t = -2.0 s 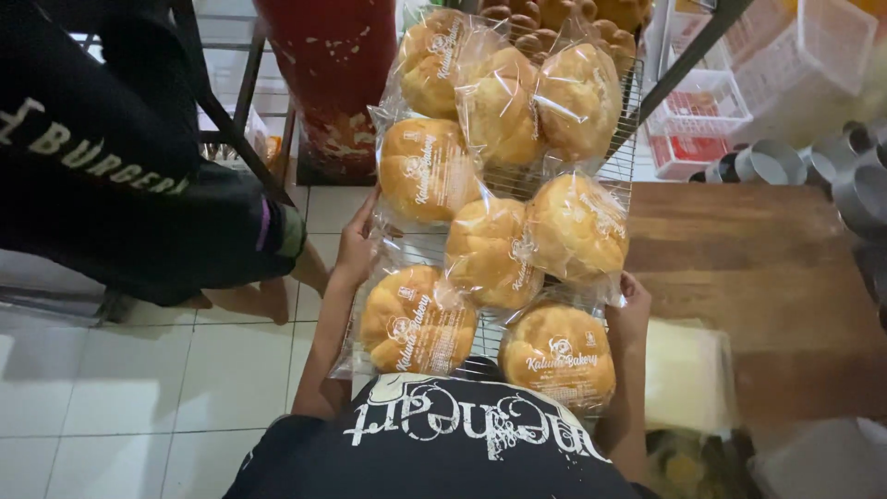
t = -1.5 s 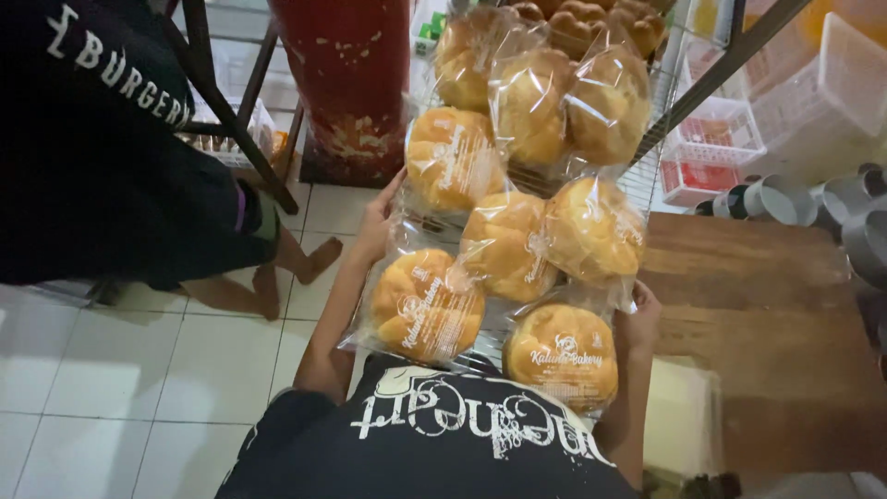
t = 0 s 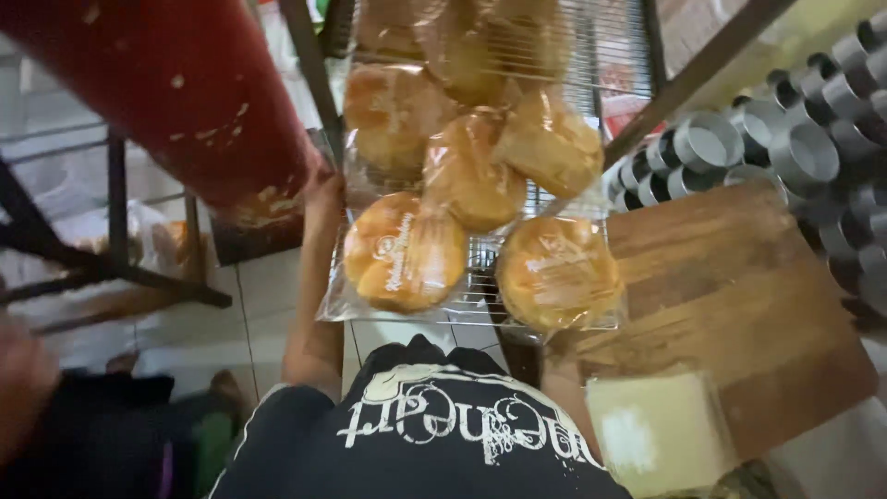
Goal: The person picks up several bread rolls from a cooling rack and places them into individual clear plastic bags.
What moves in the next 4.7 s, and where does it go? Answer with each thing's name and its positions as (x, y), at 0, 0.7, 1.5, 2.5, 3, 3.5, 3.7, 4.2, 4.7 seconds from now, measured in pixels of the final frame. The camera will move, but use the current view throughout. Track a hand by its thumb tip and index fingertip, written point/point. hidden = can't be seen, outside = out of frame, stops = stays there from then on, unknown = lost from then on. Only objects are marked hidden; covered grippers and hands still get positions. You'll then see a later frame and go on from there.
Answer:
wire rack of bagged bread rolls: (474, 146) (501, 89) (518, 43) (498, 50) stops
wire cooling rack of unwrapped rolls: hidden hidden (487, 142) (492, 146) (491, 129) (492, 122) (487, 122) (481, 141) (484, 150)
round golden bread roll: hidden hidden hidden hidden (495, 191) (492, 204) (487, 214) (483, 251) (488, 251)
left hand: (338, 177)/(340, 172) (381, 179)/(387, 184) (435, 106)/(443, 116) (457, 150)/(442, 152) (449, 204)/(449, 199) (443, 223)/(445, 213) (439, 239)/(439, 229) (432, 275)/(428, 273) (439, 264)/(439, 261)
right hand: (536, 323)/(529, 305) (516, 231)/(498, 235) (512, 122)/(507, 127) (488, 192)/(482, 200) (490, 225)/(502, 207) (496, 237)/(495, 228) (515, 244)/(512, 227) (542, 259)/(508, 239) (529, 268)/(508, 248)

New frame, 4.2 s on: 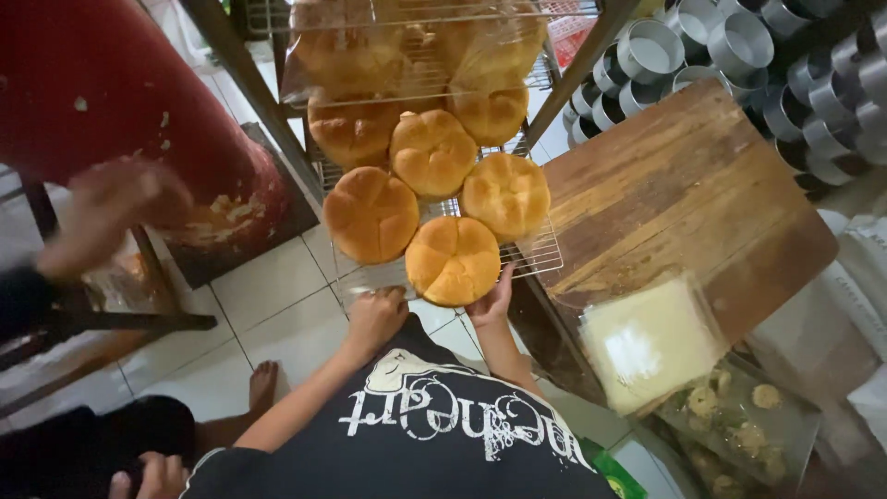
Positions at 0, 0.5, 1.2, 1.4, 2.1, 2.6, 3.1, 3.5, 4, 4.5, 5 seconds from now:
wire cooling rack of unwrapped rolls: (432, 146) (437, 153) (456, 165) (461, 182) (480, 253) (486, 297) (511, 337) (559, 390) (651, 452) (705, 390) (734, 316)
round golden bread roll: (452, 261) (457, 257) (477, 283) (482, 299) hidden hidden (470, 474) outside outside outside (721, 422)
left hand: (402, 302)/(398, 301) (407, 300)/(407, 299) (349, 216)/(359, 216) (350, 235)/(364, 235) (357, 306)/(369, 314) (344, 237)/(345, 233) (374, 286)/(404, 263) (417, 357)/(446, 327) (506, 408)/(529, 372) (554, 323)/(563, 324) (601, 270)/(609, 260)
right hand: (514, 263)/(476, 245) (501, 274)/(477, 255) (473, 314)/(461, 291) (480, 337)/(473, 311) (525, 439)/(521, 399) outside/(571, 456) outside unknown

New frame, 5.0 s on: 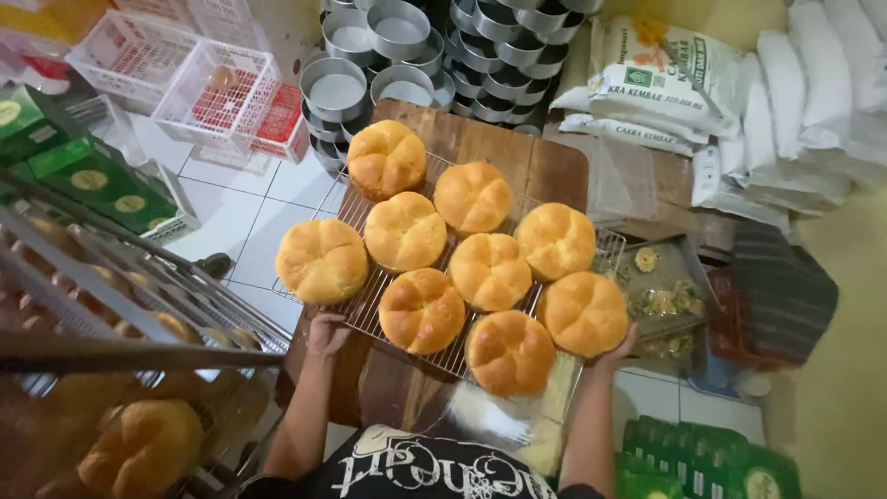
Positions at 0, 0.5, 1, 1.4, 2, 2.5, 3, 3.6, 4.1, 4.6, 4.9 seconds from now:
wire cooling rack of unwrapped rolls: (450, 256) (436, 215) (444, 199) (446, 193) (451, 198) stops
round golden bread roll: (509, 352) (504, 275) (516, 252) stops
clear plastic bag: hidden hidden hidden hidden (504, 363) (504, 363) (494, 365) (503, 390) (501, 416) (514, 397) (503, 405)
left hand: (341, 312)/(344, 294) (349, 274)/(352, 252) (369, 270)/(375, 259) (357, 258)/(359, 255) (461, 355)/(465, 346) (471, 383)/(480, 360) (484, 356)/(466, 333) (514, 372)/(518, 369) (483, 385)/(463, 380) (505, 398)/(488, 399) (543, 454)/(548, 438)
right hand: (636, 322)/(608, 292) (601, 235)/(574, 224) (623, 220)/(588, 211) (617, 242)/(597, 230) (532, 351)/(542, 348) (503, 373)/(519, 358) (498, 389)/(501, 376) (529, 380)/(552, 352) (616, 426)/(587, 419) (556, 444)/(557, 455) (551, 412)/(540, 391)

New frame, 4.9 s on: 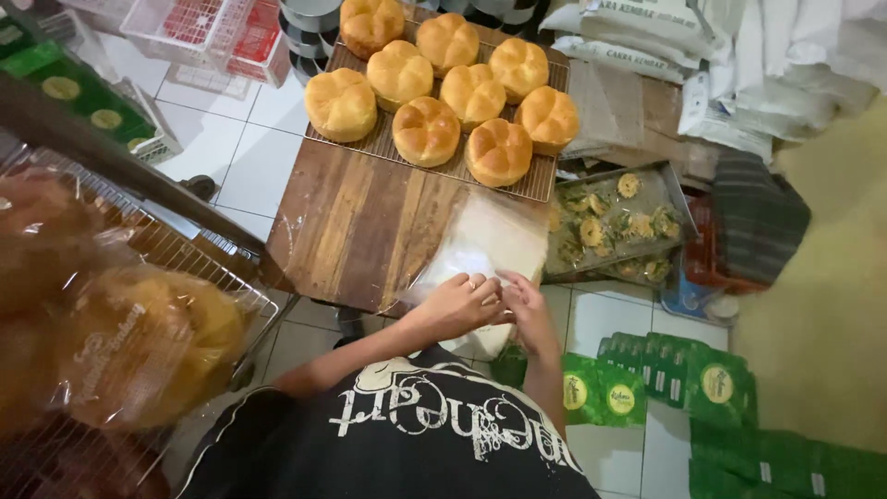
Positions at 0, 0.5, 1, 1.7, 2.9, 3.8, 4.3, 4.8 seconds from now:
round golden bread roll: (498, 152) (498, 152) (498, 152) (498, 152) (498, 152) (475, 154) (481, 163) (487, 236)
clear plastic bag: (457, 277) (473, 277) (475, 280) (509, 231) (490, 210) (325, 49) (399, 20) (447, 68)
left hand: (492, 317)/(498, 303) (520, 326)/(503, 316) (515, 278)/(532, 242) (515, 167)/(516, 154) (482, 165)/(500, 157) (316, 108)/(302, 69) (387, 97)/(396, 57) (439, 135)/(453, 103)
right hand: (505, 289)/(498, 273) (559, 292)/(553, 285) (530, 306)/(536, 299) (592, 231)/(598, 226) (562, 204)/(568, 196) (500, 149)/(509, 149) (506, 166)/(496, 159) (532, 174)/(503, 167)

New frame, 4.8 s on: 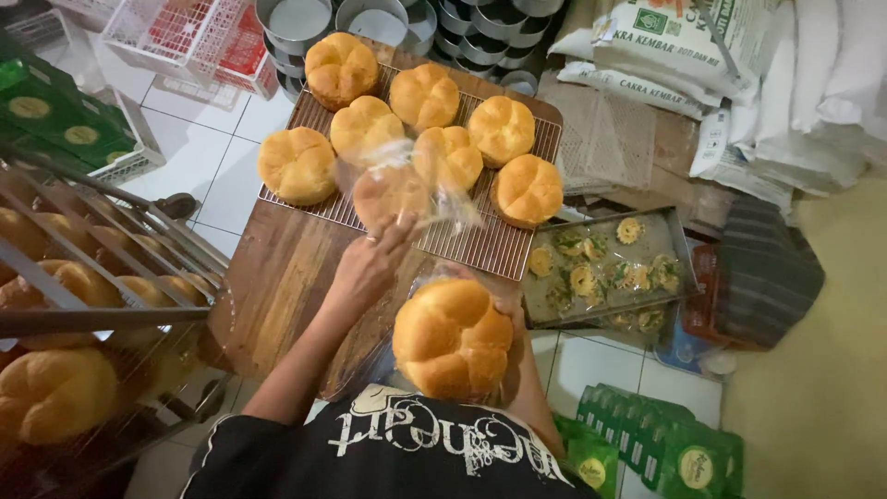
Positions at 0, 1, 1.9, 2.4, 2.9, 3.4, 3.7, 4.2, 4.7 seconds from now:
round golden bread roll: (452, 340) (478, 322) (523, 339) (522, 337) (510, 322) (440, 323) (469, 331) (436, 335) (383, 321)
clear plastic bag: (409, 187) (409, 265) (459, 234) (473, 269) (458, 314) (403, 323) (424, 331) (435, 348) (378, 328)
left hand: (396, 253)/(414, 222) (430, 316)/(451, 275) (459, 352)/(489, 343) (455, 355)/(477, 317) (469, 359)/(497, 312) (452, 338)/(463, 301) (451, 350)/(473, 305) (428, 347)/(448, 310) (326, 313)/(349, 280)
right hand: (504, 285)/(475, 271) (528, 329)/(503, 310) (554, 369)/(560, 316) (538, 415)/(597, 341) (471, 339)/(554, 329) (453, 359)/(461, 348) (456, 343)/(493, 305) (462, 333)/(494, 304) (436, 319)/(443, 327)

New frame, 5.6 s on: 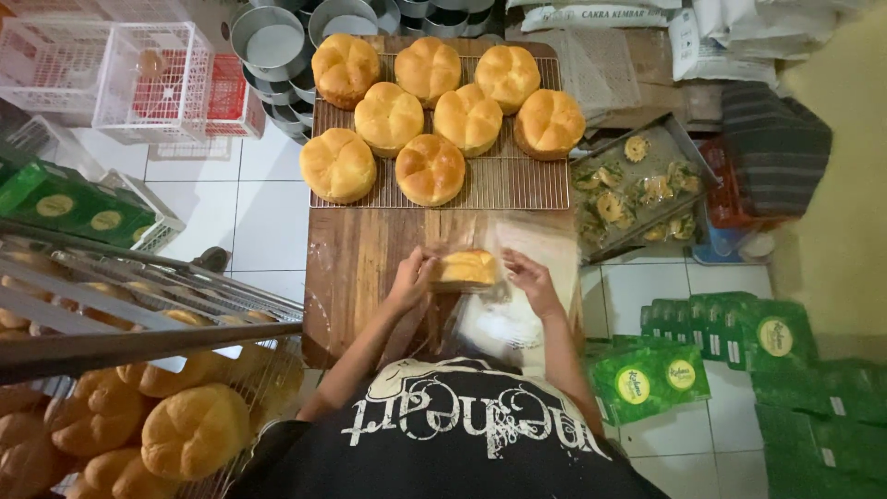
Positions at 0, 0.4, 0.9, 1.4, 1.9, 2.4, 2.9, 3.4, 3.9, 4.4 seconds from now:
round golden bread roll: (464, 270) (465, 285) (502, 305) (546, 326) (551, 310) (528, 301) (480, 280) (455, 314) (454, 304) (456, 299)
clear plastic bag: (464, 270) (471, 276) (512, 291) (548, 304) (551, 300) (537, 303) (486, 282) (451, 300) stops
left hand: (436, 261)/(437, 257) (473, 271)/(469, 237) (499, 274)/(522, 232) (550, 320)/(564, 262) (558, 308)/(564, 254) (502, 289)/(521, 263) (468, 279)/(485, 256) (410, 266)/(422, 258) (413, 264)/(417, 249) (406, 272)/(412, 275)
right hand: (510, 271)/(501, 252) (520, 252)/(520, 247) (528, 248)/(537, 233) (614, 239)/(604, 245) (577, 259)/(583, 255) (804, 266)/(782, 282) (518, 285)/(524, 252) (498, 280)/(485, 273) (489, 259)/(479, 252) (501, 267)/(495, 271)

